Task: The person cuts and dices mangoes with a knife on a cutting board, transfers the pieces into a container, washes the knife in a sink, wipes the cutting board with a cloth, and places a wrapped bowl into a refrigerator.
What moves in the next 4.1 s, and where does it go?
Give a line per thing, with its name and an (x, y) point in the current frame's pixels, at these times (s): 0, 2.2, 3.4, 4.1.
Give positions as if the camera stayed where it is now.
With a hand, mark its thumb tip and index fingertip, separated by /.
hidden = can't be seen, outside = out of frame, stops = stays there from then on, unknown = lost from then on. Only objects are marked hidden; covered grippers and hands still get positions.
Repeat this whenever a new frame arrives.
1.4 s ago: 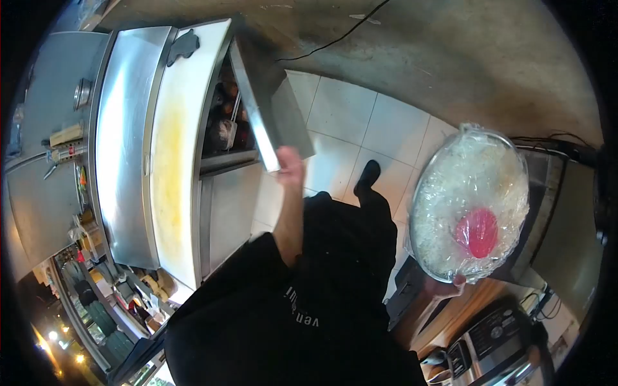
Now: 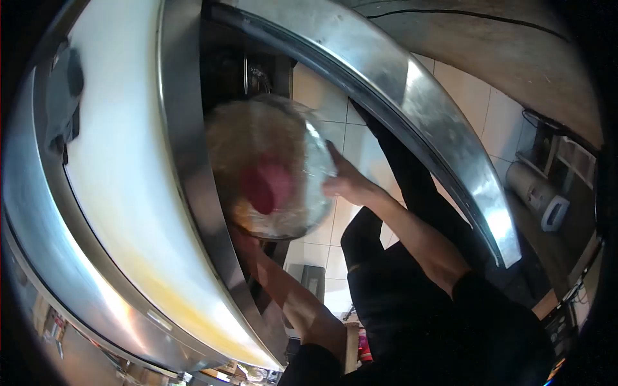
left hand: (223, 217)/(231, 210) (424, 324)/(425, 324) outside outside
right hand: (323, 188)/(313, 139) (470, 170)/(465, 158) outside outside

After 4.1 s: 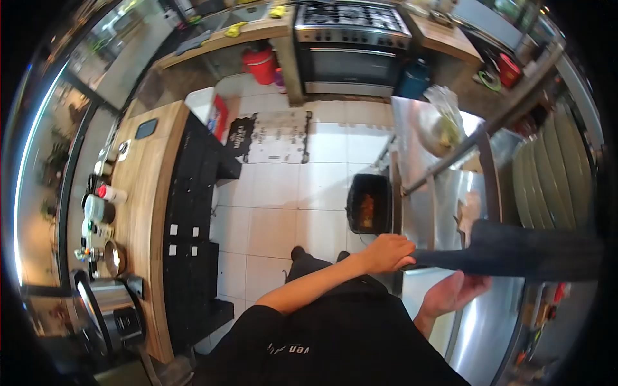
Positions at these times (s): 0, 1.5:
left hand: (413, 266)/(406, 253) (202, 76)/(201, 78)
right hand: (467, 273)/(482, 262) (262, 51)/(266, 53)

